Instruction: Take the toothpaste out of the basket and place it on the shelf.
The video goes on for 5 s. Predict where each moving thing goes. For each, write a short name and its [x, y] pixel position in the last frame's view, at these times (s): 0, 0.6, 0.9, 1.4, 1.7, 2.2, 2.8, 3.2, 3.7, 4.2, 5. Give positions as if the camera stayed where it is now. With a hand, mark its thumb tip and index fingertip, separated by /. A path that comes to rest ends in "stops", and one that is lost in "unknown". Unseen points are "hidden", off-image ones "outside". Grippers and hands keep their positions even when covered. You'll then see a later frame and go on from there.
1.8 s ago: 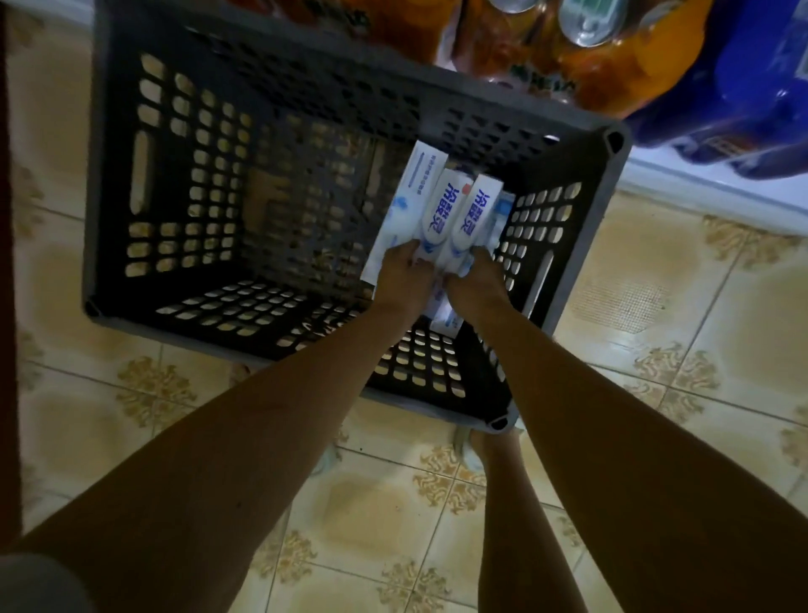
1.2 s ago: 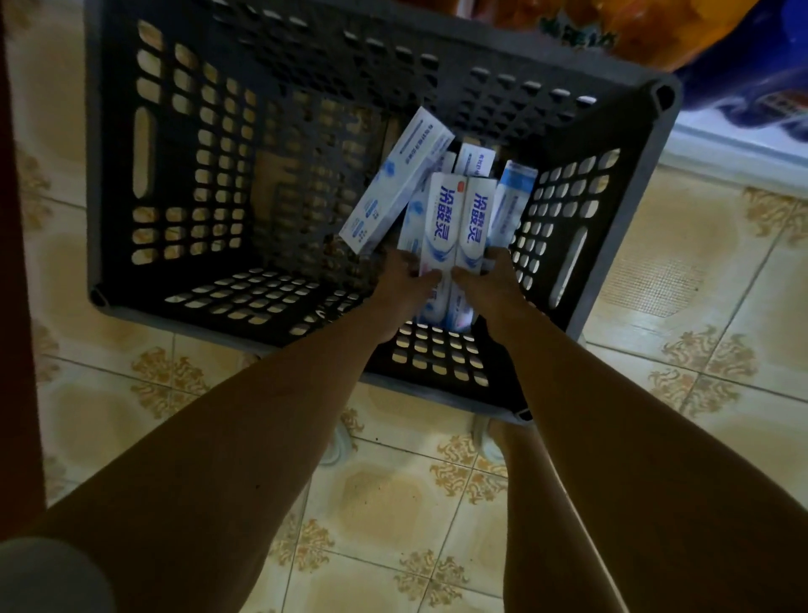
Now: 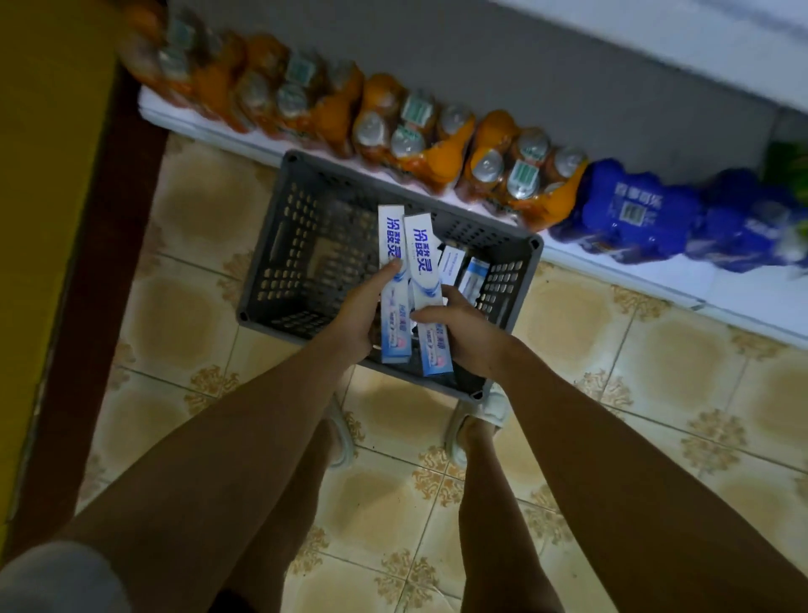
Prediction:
white and blue toothpaste box: [395, 284] [121, 417] hidden hidden hidden hidden hidden hidden hidden hidden hidden
white and blue toothpaste box: [428, 294] [234, 497] hidden hidden hidden hidden hidden hidden hidden hidden hidden
right hand: [404, 317]/[414, 297] outside/[236, 416] unknown

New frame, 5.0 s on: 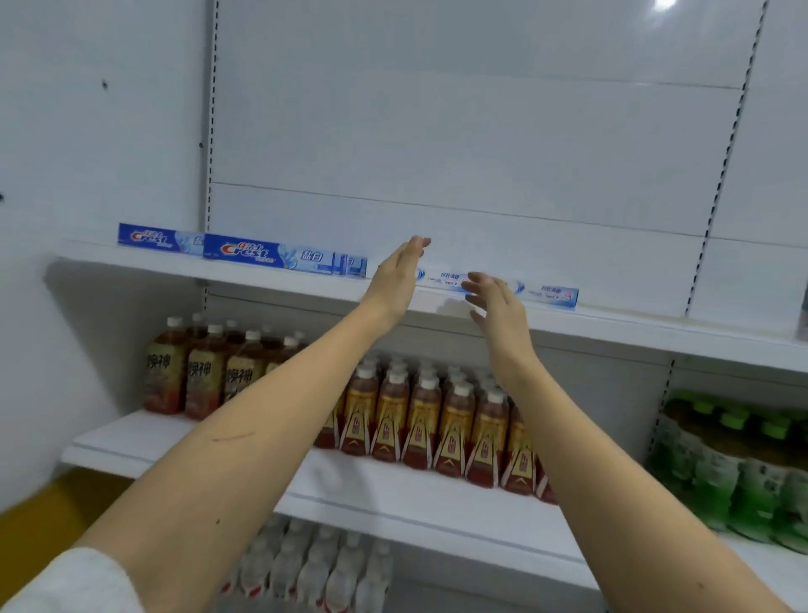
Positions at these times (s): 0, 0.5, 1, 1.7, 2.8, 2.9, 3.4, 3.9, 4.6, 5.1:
left hand: [418, 237]/[432, 241] [366, 514]/[382, 503] outside outside outside outside outside outside outside outside
right hand: [482, 279]/[464, 274] [437, 524]/[412, 521] outside outside outside outside outside outside outside outside

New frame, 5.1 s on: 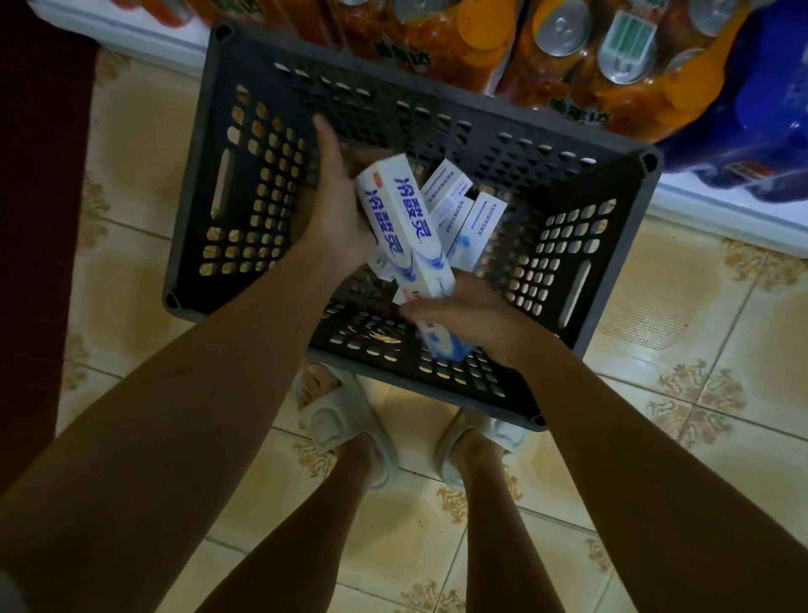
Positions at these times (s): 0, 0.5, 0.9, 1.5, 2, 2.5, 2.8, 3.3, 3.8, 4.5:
white and blue toothpaste box: [414, 255] [401, 308] [368, 190] [395, 218] [357, 169] hidden hidden hidden hidden hidden
white and blue toothpaste box: [472, 240] [472, 240] [440, 251] [463, 273] hidden hidden hidden hidden hidden hidden
left hand: [348, 124]/[406, 169] [372, 328]/[380, 284] [364, 238]/[346, 213] [385, 263]/[363, 237] [342, 280]/[290, 218] unknown
right hand: [407, 312]/[409, 280] [438, 258]/[440, 273] [433, 254]/[478, 259] [479, 270]/[463, 269] [482, 356]/[465, 358] unknown

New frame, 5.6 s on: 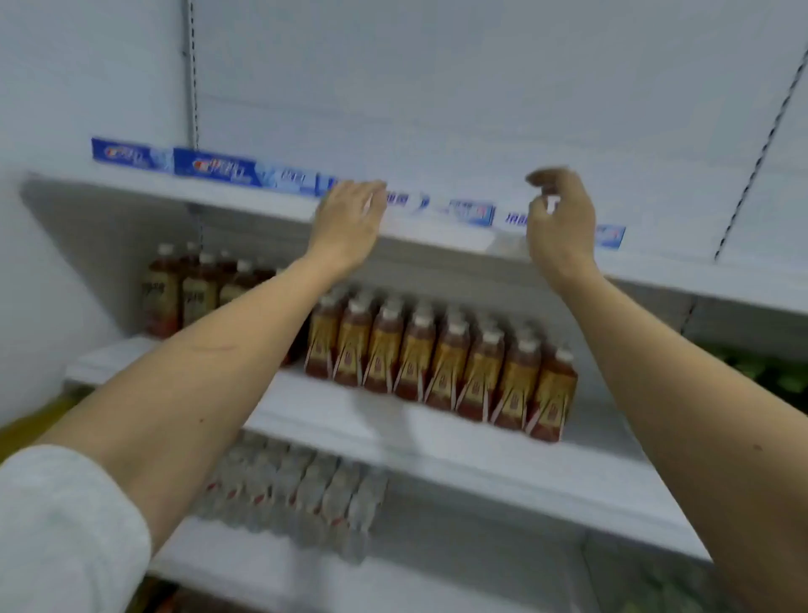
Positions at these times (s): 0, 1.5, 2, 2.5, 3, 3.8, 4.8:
left hand: [377, 200]/[381, 199] outside outside outside outside outside [269, 582]/[274, 565]
right hand: [541, 213]/[527, 190] outside outside outside outside outside outside/[335, 602]

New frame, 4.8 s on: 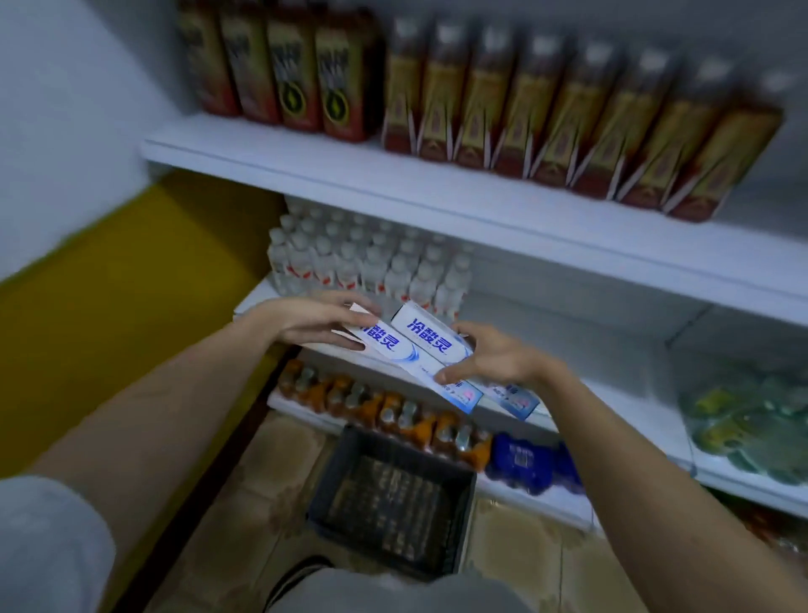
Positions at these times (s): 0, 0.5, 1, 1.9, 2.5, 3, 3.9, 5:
white and blue toothpaste box: [410, 358] [420, 189] outside outside outside outside outside hidden
white and blue toothpaste box: [465, 360] [569, 198] outside outside outside outside hidden hidden
left hand: [380, 326]/[380, 318] [374, 170]/[370, 162] outside outside outside outside outside outside
right hand: [436, 376]/[441, 347] [510, 218]/[524, 179] outside outside outside outside outside outside

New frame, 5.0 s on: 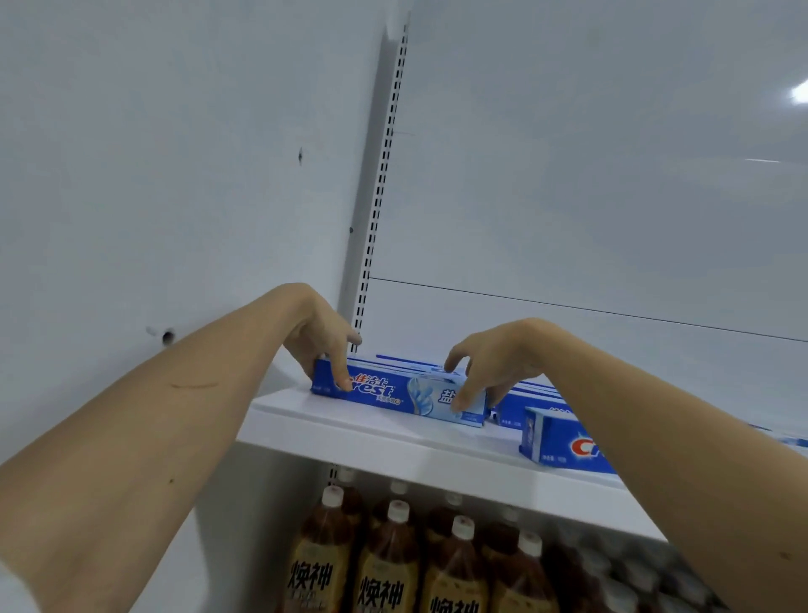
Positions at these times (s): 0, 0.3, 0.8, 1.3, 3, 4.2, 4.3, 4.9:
blue Crest toothpaste box: [399, 391] [420, 387] stops
blue Crest toothpaste box: [587, 445] [587, 445] [587, 445] [587, 445] [587, 445] [621, 440] stops
left hand: [350, 384]/[362, 344] [373, 379]/[373, 368] [413, 333]/[372, 351] [404, 336]/[382, 362] [401, 334]/[373, 357] [566, 441]/[560, 415] [565, 445]/[566, 403] [571, 431]/[571, 382]
right hand: [456, 405]/[449, 372] [467, 406]/[466, 379] [452, 385]/[463, 368] [476, 348]/[487, 364] [480, 360]/[488, 365] [693, 426]/[662, 419] [711, 442]/[674, 425] [709, 462]/[680, 420]

